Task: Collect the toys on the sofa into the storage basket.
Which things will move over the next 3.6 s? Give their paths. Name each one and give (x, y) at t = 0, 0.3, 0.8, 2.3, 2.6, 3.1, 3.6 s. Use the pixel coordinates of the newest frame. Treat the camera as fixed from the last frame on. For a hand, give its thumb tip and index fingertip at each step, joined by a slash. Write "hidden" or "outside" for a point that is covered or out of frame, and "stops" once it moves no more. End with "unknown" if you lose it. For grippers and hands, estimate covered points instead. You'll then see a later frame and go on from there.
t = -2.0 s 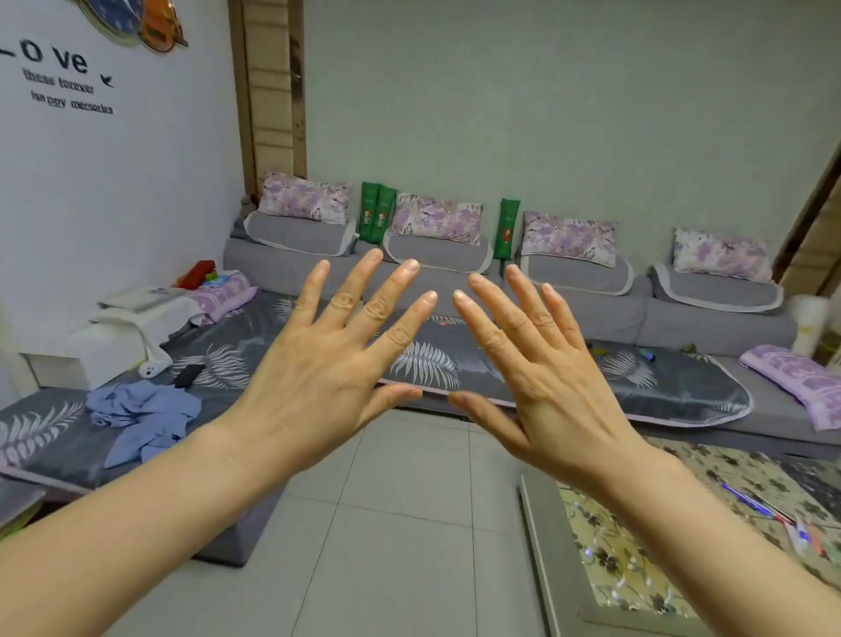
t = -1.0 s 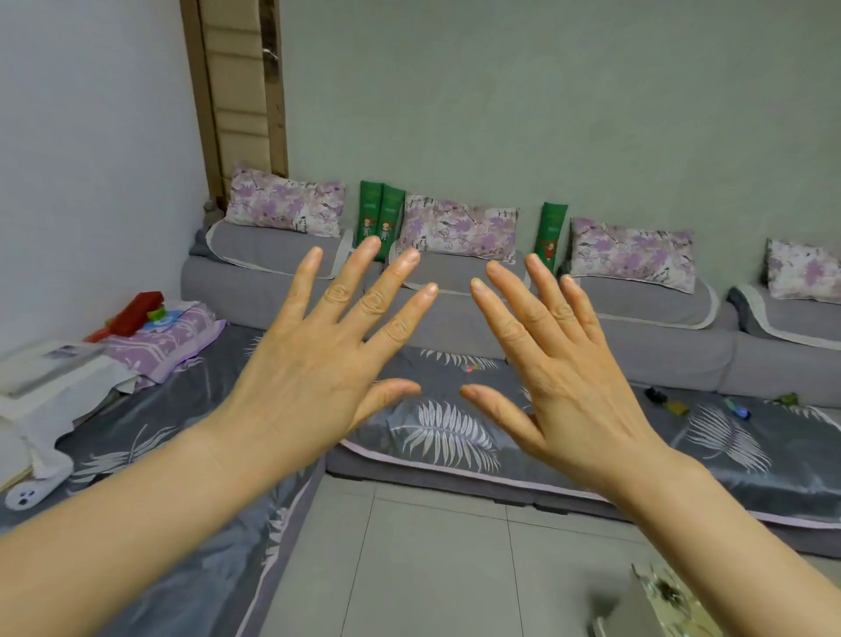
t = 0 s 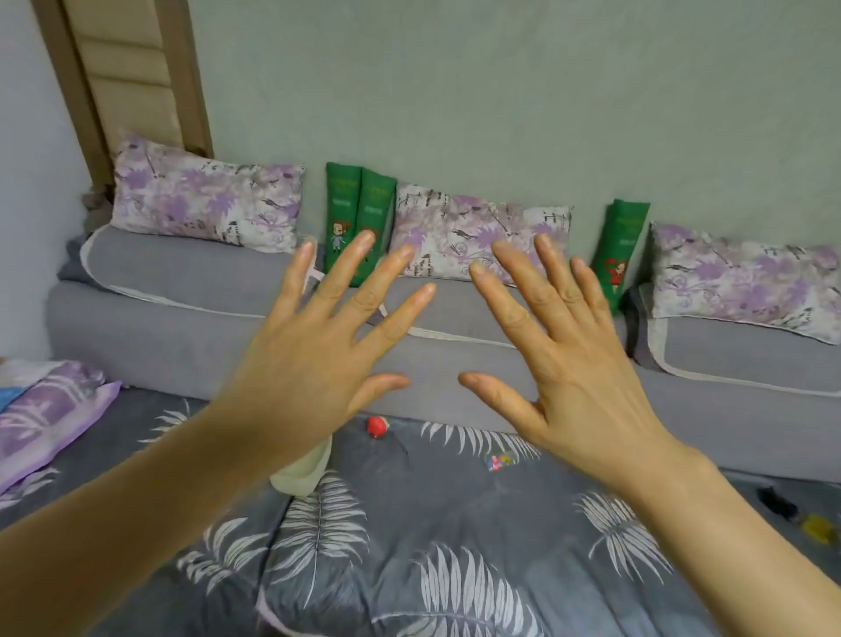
cream plastic basket: (302, 465) (302, 465) (302, 465) (324, 446) (331, 443) (350, 436) (416, 404)
red and white egg-shaped toy: (377, 427) (377, 427) (377, 427) (377, 427) (375, 428) (370, 391) (427, 413)
left hand: (403, 370)/(420, 278) (368, 308)/(368, 255) (294, 327)/(284, 304) (297, 448)/(293, 437) (308, 428)/(302, 427) (318, 420)/(318, 414) (385, 383)/(383, 373)
right hand: (468, 367)/(484, 269) (405, 303)/(407, 244) (305, 320)/(308, 292) (343, 413)/(342, 405) (371, 413)/(378, 417) (365, 395)/(367, 380) (429, 423)/(423, 408)

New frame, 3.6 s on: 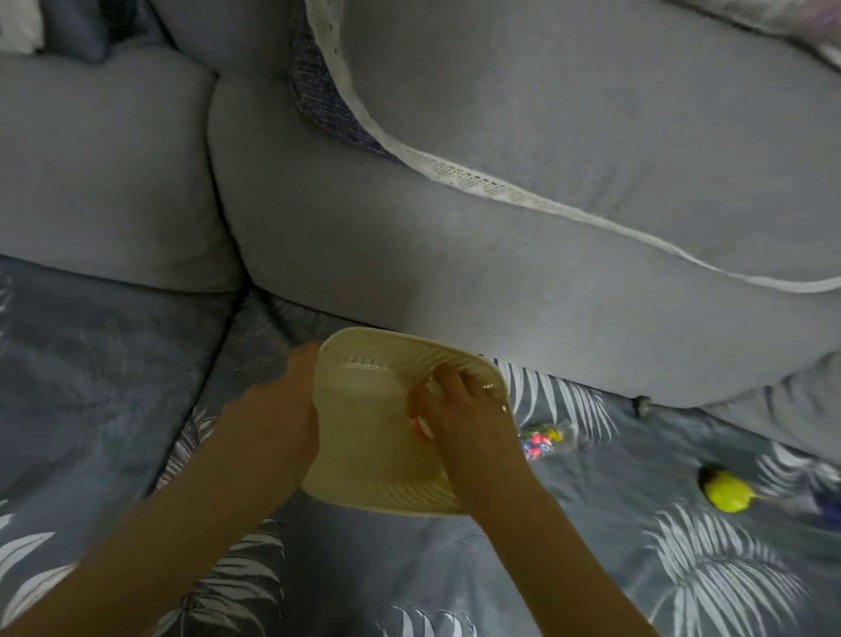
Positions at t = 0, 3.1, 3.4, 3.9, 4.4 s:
cream plastic basket: (401, 422) (710, 560) (693, 562) (701, 546) (693, 549)
red and white egg-shaped toy: (428, 411) (723, 546) stops
yellow avocado toy: (727, 490) (733, 495) (679, 480) (690, 550) (626, 508)
left hand: (312, 382)/(315, 333) (713, 545)/(684, 511) (671, 532)/(670, 498) (682, 517)/(698, 494) (667, 527)/(671, 498)
right hand: (427, 468)/(420, 423) (791, 515)/(778, 491) (705, 500)/(702, 467) (742, 584)/(753, 543) (680, 575)/(669, 526)

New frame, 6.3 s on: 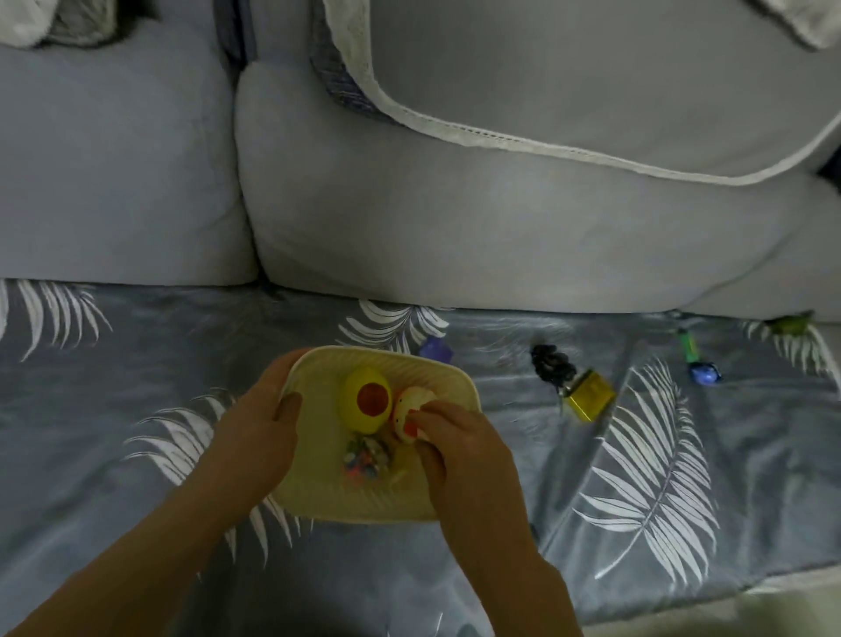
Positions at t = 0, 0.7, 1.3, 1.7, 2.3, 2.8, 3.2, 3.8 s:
cream plastic basket: (376, 435) (426, 437) (449, 420) (481, 425) (522, 428) stops
purple cube: (435, 351) (429, 360) (411, 419) (432, 413) (498, 412) stops
gold rectangular box: (589, 395) (589, 395) (589, 395) (589, 395) (578, 400) (601, 381) (494, 444) (533, 476)
black plastic toy: (553, 365) (553, 365) (553, 365) (553, 365) (553, 365) (553, 365) (553, 365) (529, 364)
left hand: (300, 381)/(319, 351) (361, 417)/(390, 383) (398, 396)/(405, 377) (432, 398)/(433, 382) (472, 400)/(482, 382) (473, 399)/(477, 381) (472, 401)/(478, 384) (485, 403)/(487, 388)
right hand: (420, 441)/(405, 427) (450, 357)/(420, 336) (413, 430)/(412, 385) (441, 419)/(440, 391) (570, 400)/(575, 368) (574, 393)/(597, 365) (488, 447)/(495, 434) (560, 369)/(549, 342)

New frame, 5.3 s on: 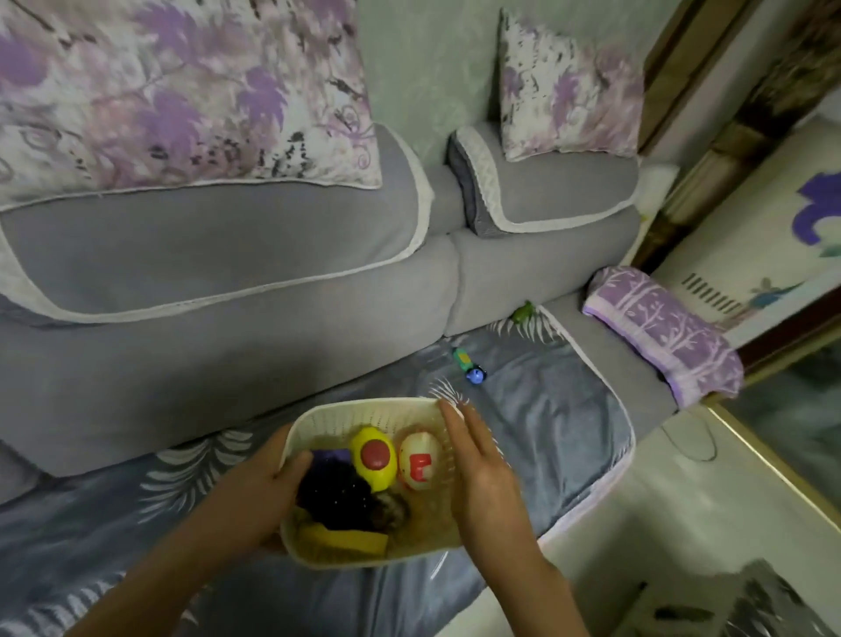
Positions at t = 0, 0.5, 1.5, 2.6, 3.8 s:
cream plastic basket: (372, 482) (548, 429) (555, 352) (476, 390) (476, 394)
teal green toy: (463, 359) (463, 359) (463, 359) (457, 356) (551, 359)
left hand: (314, 448)/(331, 426) (484, 418)/(474, 360) (517, 361)/(497, 321) (446, 404)/(431, 376) (449, 403)/(432, 380)
right hand: (434, 466)/(440, 398) (583, 421)/(591, 364) (569, 344)/(559, 314) (457, 353)/(449, 344) (487, 366)/(471, 359)

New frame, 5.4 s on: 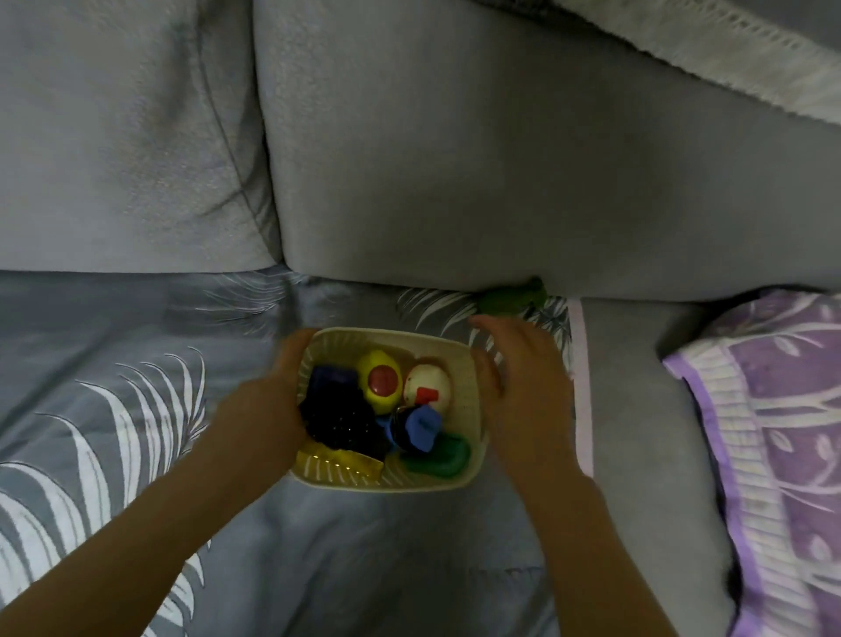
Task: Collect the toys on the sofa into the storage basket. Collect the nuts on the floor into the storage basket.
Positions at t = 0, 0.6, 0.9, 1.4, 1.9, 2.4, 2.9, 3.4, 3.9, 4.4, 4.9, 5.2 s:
cream plastic basket: (390, 410) (426, 405) (427, 408) (384, 483) outside hidden hidden hidden hidden hidden hidden hidden
olive green toy grenade: (509, 299) (499, 312) (501, 324) (299, 408) outside outside stops
left hand: (316, 390)/(313, 323) (348, 377)/(354, 320) (358, 380)/(364, 325) (281, 453)/(285, 356) outside unknown
right hand: (472, 351)/(468, 327) (509, 329)/(497, 298) (482, 349)/(514, 301) (306, 462)/(305, 382) outside unknown

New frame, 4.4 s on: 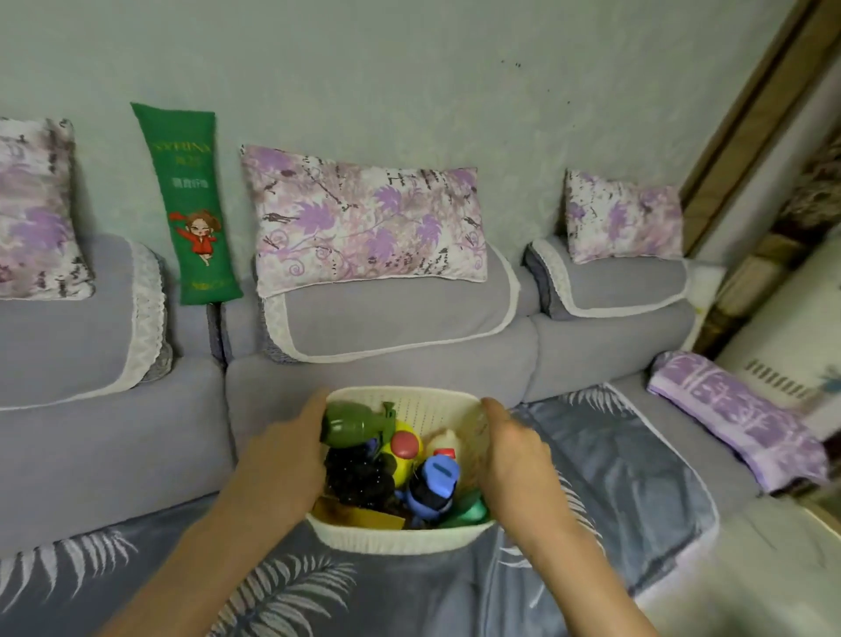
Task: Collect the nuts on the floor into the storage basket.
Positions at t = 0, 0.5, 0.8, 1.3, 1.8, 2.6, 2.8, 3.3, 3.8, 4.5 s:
cream plastic basket: (401, 469) outside hidden hidden hidden hidden hidden hidden hidden hidden
left hand: (319, 436)/(335, 378) outside/(309, 588) outside unknown
right hand: (491, 441)/(480, 418) outside unknown

